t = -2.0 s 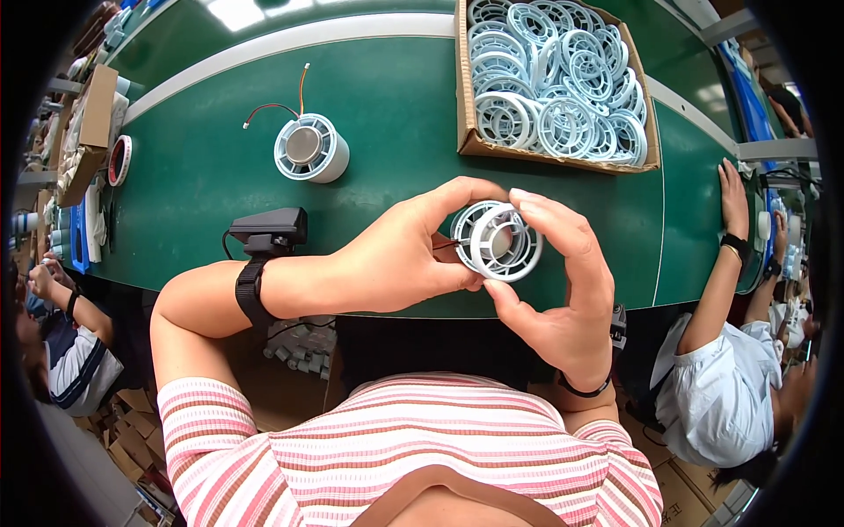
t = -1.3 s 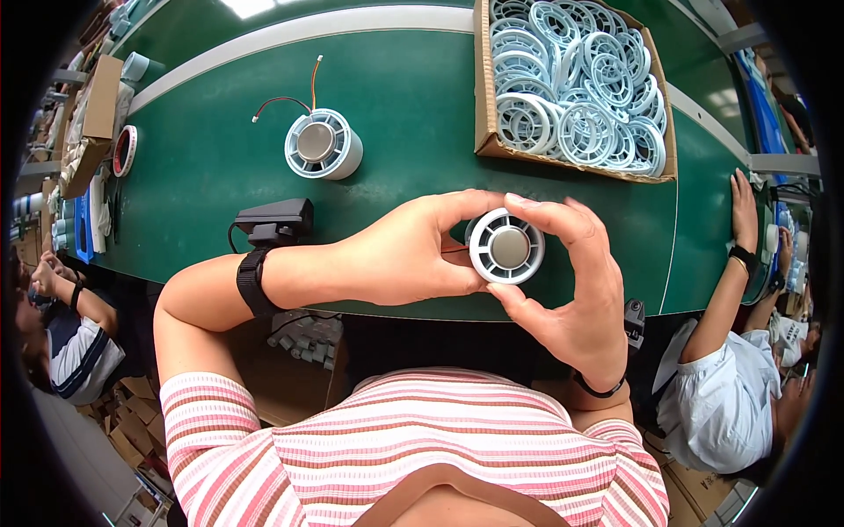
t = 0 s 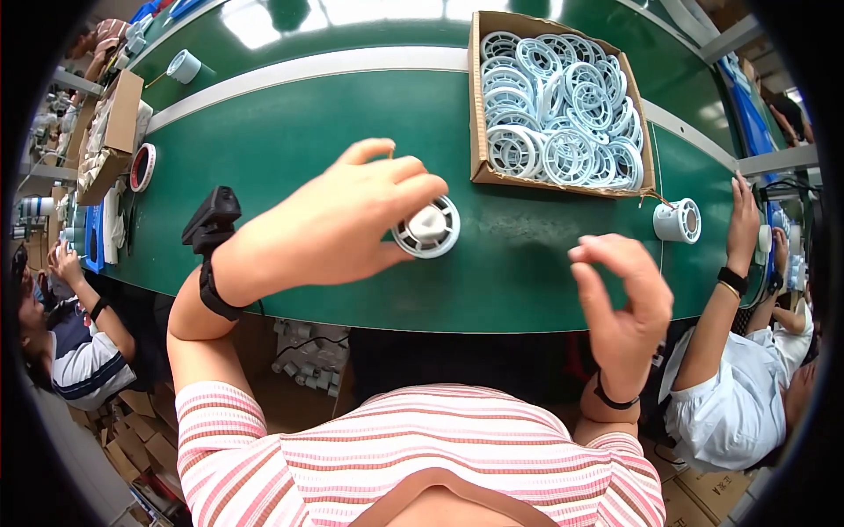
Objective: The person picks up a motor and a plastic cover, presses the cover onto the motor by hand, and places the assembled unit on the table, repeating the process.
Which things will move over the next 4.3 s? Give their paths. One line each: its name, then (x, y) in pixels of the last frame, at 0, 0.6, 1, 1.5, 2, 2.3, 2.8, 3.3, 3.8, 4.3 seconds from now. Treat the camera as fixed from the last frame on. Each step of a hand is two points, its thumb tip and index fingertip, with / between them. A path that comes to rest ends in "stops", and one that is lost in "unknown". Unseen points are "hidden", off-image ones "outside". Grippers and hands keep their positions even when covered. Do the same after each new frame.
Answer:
light blue cylindrical motor with wires: (426, 227) (480, 269) (482, 264) (491, 266) (491, 259) (482, 256) (487, 255) (480, 254) (476, 241) (488, 247)
round spoked plastic cover: hidden hidden hidden hidden hidden hidden hidden (623, 176) (540, 255) (508, 252)
left hand: (391, 237)/(433, 190) (479, 288)/(500, 232) (481, 295)/(491, 229) (485, 289)/(492, 228) (500, 301)/(498, 228) (491, 295)/(499, 227) (484, 293)/(501, 224) (479, 290)/(498, 218) (469, 275)/(490, 200) (484, 281)/(504, 218)
right hand: (575, 273)/(590, 237) (479, 297)/(490, 263) (497, 294)/(503, 266) (513, 287)/(509, 264) (558, 265)/(559, 232) (474, 291)/(481, 235) (604, 153)/(604, 116) (629, 201)/(633, 178) (541, 285)/(546, 237) (499, 288)/(522, 209)

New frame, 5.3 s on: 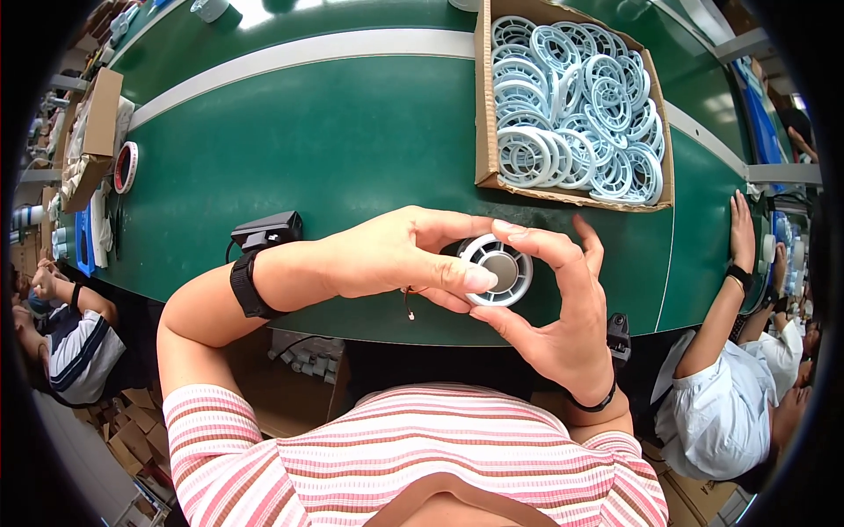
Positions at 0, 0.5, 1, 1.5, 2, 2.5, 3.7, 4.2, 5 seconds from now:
light blue cylindrical motor with wires: (491, 267) (488, 268) (675, 237) hidden hidden hidden hidden hidden hidden
round spoked plastic cover: (497, 271) (491, 272) (692, 237) hidden hidden hidden hidden hidden hidden
light blue cylindrical motor housing: (464, 4) (464, 4) (464, 4) (464, 4) (596, 9) outside outside outside outside
left hand: (480, 288)/(510, 234) (491, 275)/(513, 233) (444, 158)/(447, 189) (421, 81)/(427, 111) (442, 124)/(443, 148) (439, 155)/(445, 172) (452, 161)/(449, 177) (446, 153)/(446, 170) (445, 147)/(447, 160)
right hand: (480, 312)/(513, 240) (475, 302)/(493, 235) (670, 250)/(699, 218) (661, 39)/(661, 38) (593, 22)/outside outside outside outside outside

